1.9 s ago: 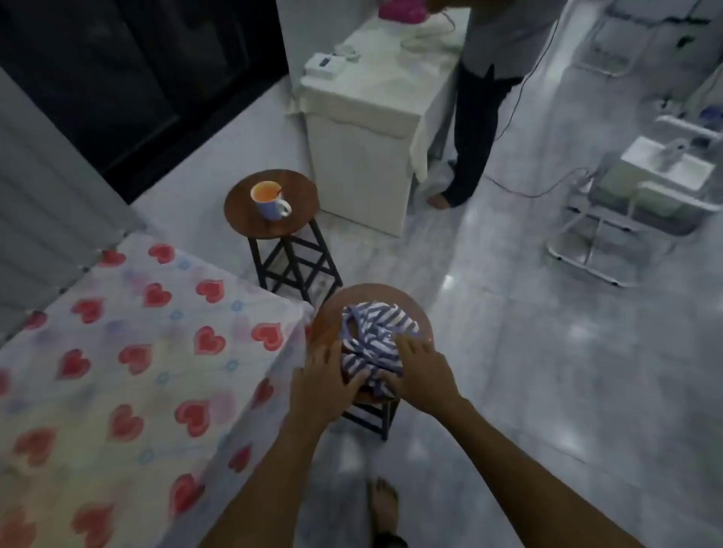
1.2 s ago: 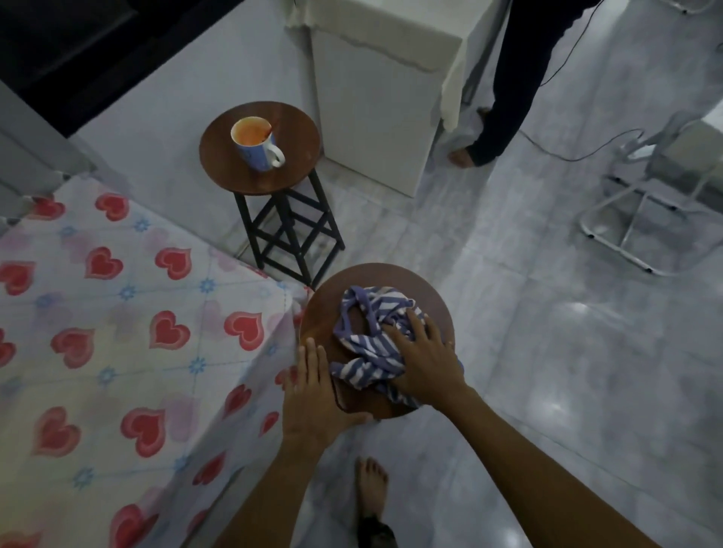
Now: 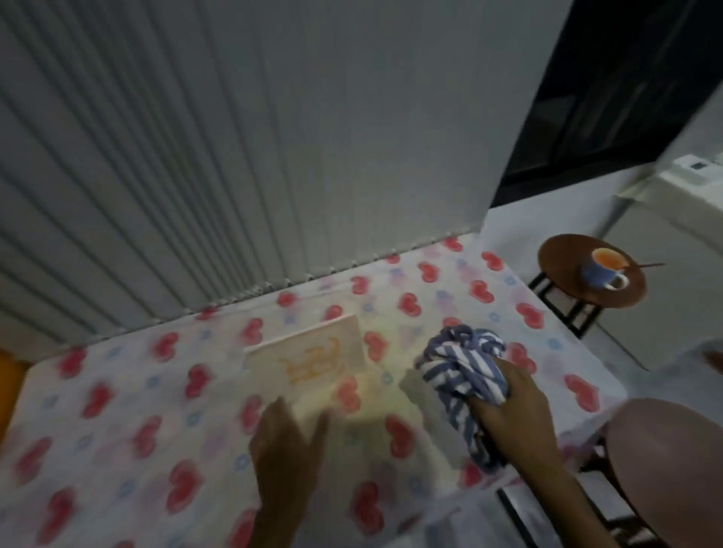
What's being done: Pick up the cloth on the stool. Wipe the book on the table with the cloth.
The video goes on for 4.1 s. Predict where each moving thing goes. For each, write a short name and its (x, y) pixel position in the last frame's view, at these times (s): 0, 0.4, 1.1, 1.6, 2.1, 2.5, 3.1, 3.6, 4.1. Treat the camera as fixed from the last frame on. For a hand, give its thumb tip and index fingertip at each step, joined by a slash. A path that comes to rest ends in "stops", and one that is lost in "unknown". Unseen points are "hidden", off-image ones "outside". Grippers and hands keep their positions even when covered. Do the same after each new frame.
blue and white striped cloth: (465, 375) (390, 372) (371, 350) (329, 364) (332, 355) (324, 364) (304, 309) (337, 292) (336, 285)
cream spiral-bound book: (308, 360) (308, 360) (305, 338) (367, 358) (353, 338) (338, 328) (327, 332) (317, 357) (318, 347)
left hand: (329, 410)/(293, 409) (255, 354)/(249, 330) (266, 314)/(272, 330) (298, 375)/(309, 372) (301, 343)/(317, 349) (275, 331)/(292, 341) (278, 343)/(295, 347) (253, 339)/(275, 338) (253, 322)/(273, 318)
right hand: (471, 389)/(474, 373) (399, 384)/(399, 366) (366, 352)/(387, 344) (323, 375)/(332, 359) (334, 379)/(334, 349) (325, 388)/(322, 360) (317, 335)/(312, 299) (342, 290)/(338, 268) (340, 284)/(338, 264)

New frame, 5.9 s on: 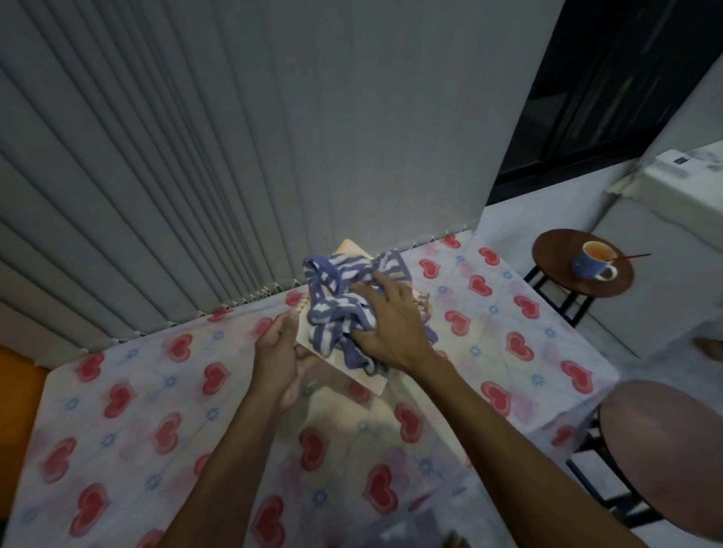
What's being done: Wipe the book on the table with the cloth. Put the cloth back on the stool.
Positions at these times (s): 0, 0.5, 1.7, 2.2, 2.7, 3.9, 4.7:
blue and white striped cloth: (352, 307) (346, 313) (393, 289) (332, 338) (339, 332) (483, 325) (463, 347)
cream spiral-bound book: (359, 316) (343, 306) (342, 332) (351, 312) (348, 300) (333, 351) (334, 356)
left hand: (299, 312)/(319, 312) (280, 316)/(296, 315) (271, 325)/(288, 322) (280, 317)/(299, 315) (278, 315)/(298, 315) (290, 335)/(302, 336) (286, 342)/(291, 341)
right hand: (349, 324)/(355, 284) (372, 329)/(368, 321) (402, 287)/(412, 279) (331, 378)/(327, 342) (327, 372)/(329, 343) (484, 311)/(489, 307) (460, 330)/(466, 331)

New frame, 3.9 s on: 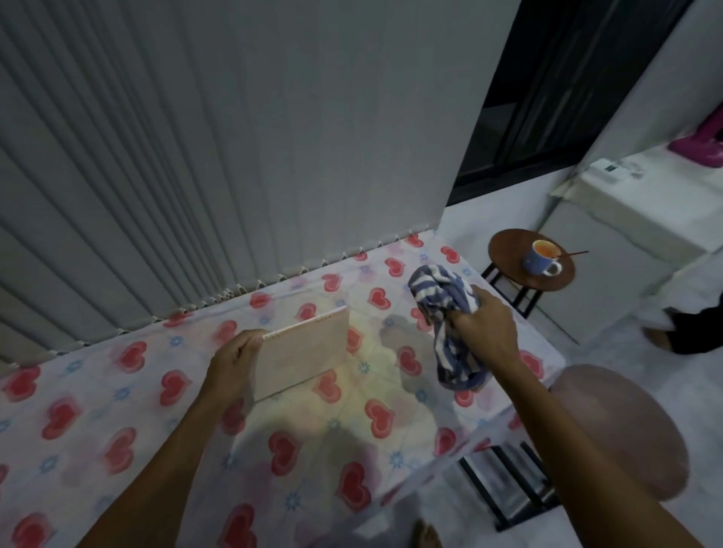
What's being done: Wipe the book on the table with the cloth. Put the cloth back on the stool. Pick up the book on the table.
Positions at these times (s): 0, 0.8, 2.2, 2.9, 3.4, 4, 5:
blue and white striped cloth: (446, 320) (428, 342) (578, 418) (605, 449) (591, 415) (591, 415) hidden
cream spiral-bound book: (300, 353) (302, 357) (277, 363) (277, 363) (277, 363) (300, 362) (279, 315)
left hand: (258, 338)/(270, 338) (254, 345)/(259, 344) (656, 416)/(622, 366) (607, 423)/(568, 376) (398, 404)/(344, 392) (280, 375)/(246, 366) (256, 315)/(227, 302)
right hand: (450, 307)/(454, 303) (427, 325)/(433, 326) (650, 412)/(648, 386) (596, 408)/(597, 381) (414, 362)/(407, 331) (333, 349)/(334, 332) (303, 293)/(306, 267)

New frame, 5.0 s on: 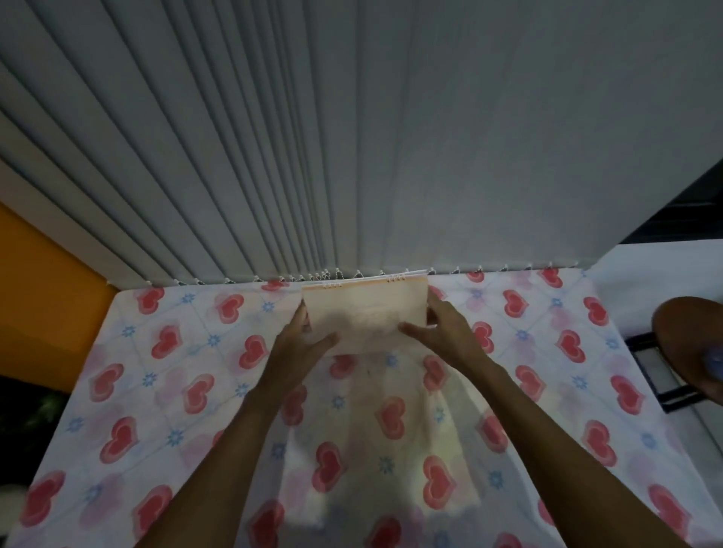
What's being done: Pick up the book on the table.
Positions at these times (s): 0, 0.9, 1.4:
cream spiral-bound book: (366, 313) (358, 292) (360, 291)
left hand: (342, 332)/(319, 300) (352, 291)/(331, 265) (351, 294)/(329, 269)
right hand: (399, 322)/(411, 289) (391, 293)/(409, 261) (388, 291)/(406, 263)

